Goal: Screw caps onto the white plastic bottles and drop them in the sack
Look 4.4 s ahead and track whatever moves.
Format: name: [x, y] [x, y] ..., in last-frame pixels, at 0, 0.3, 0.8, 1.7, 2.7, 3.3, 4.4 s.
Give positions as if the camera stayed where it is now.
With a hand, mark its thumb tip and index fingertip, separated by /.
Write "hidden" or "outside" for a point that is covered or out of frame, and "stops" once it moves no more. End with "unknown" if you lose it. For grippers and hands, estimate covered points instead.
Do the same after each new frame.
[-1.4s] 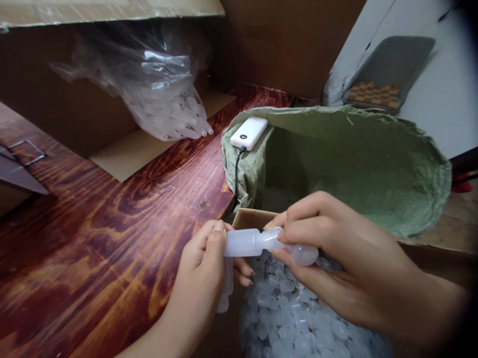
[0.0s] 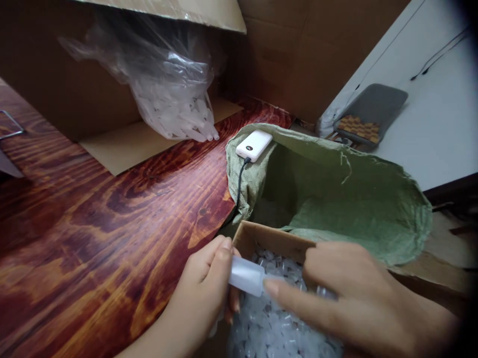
white plastic bottle: [245, 275] [244, 267] [244, 271] [288, 205] hidden hidden hidden
white plastic bottle: [216, 317] [216, 320] [217, 316] [226, 274] [236, 289] [244, 277] [246, 285]
clear plastic cap: [272, 284] [272, 274] [271, 281] [324, 249] hidden hidden hidden
clear plastic cap: [325, 292] [318, 283] hidden hidden [259, 319] [277, 284] [277, 297]
left hand: [233, 238]/[239, 272] [233, 236]/[240, 270] [235, 239]/[238, 267] [231, 245]/[233, 242] [245, 241]/[227, 273] [239, 239]/[242, 282] [245, 242]/[234, 284]
right hand: [305, 325]/[267, 271] [306, 332]/[271, 266] [266, 294]/[272, 287] [314, 232]/[293, 251] [256, 340]/[264, 329] [283, 300]/[267, 288] [292, 336]/[268, 282]

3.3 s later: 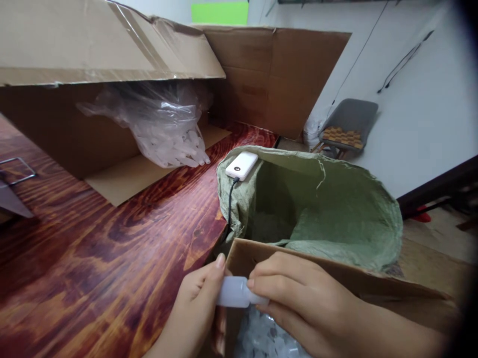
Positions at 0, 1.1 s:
clear plastic cap: [258, 293] [259, 306]
right hand: [263, 308]/[249, 299] [269, 339]/[253, 295]

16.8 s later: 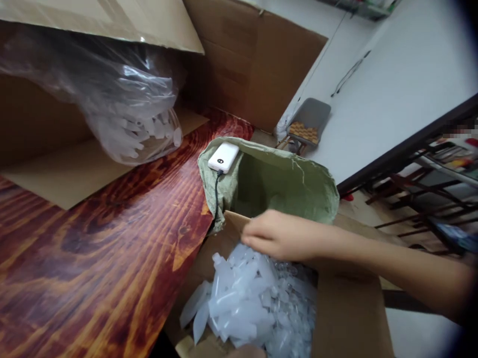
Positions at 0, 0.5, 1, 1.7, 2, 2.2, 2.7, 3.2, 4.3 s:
white plastic bottle: hidden hidden [257, 285] [249, 264] [240, 255] [244, 262] [245, 273] [249, 278] [243, 272]
clear plastic cap: hidden hidden hidden hidden [266, 250] [261, 237] [263, 261] [262, 270] [261, 270]
right hand: [245, 244]/[256, 253] [273, 295]/[268, 286] [263, 308]/[266, 305] [291, 325]/[273, 323] [265, 252]/[261, 255] [260, 239]/[254, 237] [267, 270]/[250, 267] [256, 275]/[274, 273] [267, 292]/[255, 266]

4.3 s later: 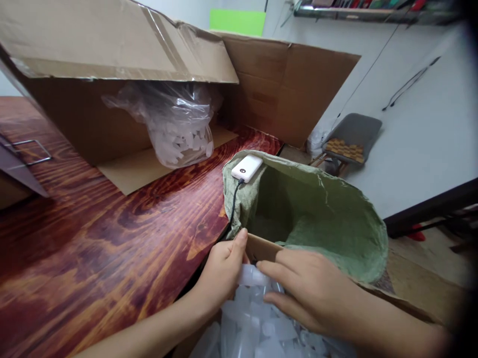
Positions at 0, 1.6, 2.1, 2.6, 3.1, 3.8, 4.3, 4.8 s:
white plastic bottle: hidden [262, 280] [249, 284] [252, 283] [252, 287] [270, 280] hidden hidden
clear plastic cap: hidden [278, 267] [273, 277] [273, 284] [275, 286] hidden hidden hidden
left hand: [247, 232]/[247, 271] [273, 278]/[262, 289] [255, 239]/[258, 267] [256, 239]/[251, 264] [257, 241]/[256, 267] [261, 272]/[261, 286] [264, 316]/[253, 304] outside/[259, 326]
right hand: [269, 301]/[261, 274] [280, 271]/[273, 268] [281, 290]/[263, 281] [284, 305]/[275, 282] [272, 305]/[270, 284] [266, 280]/[303, 316] [278, 251]/[280, 265] outside

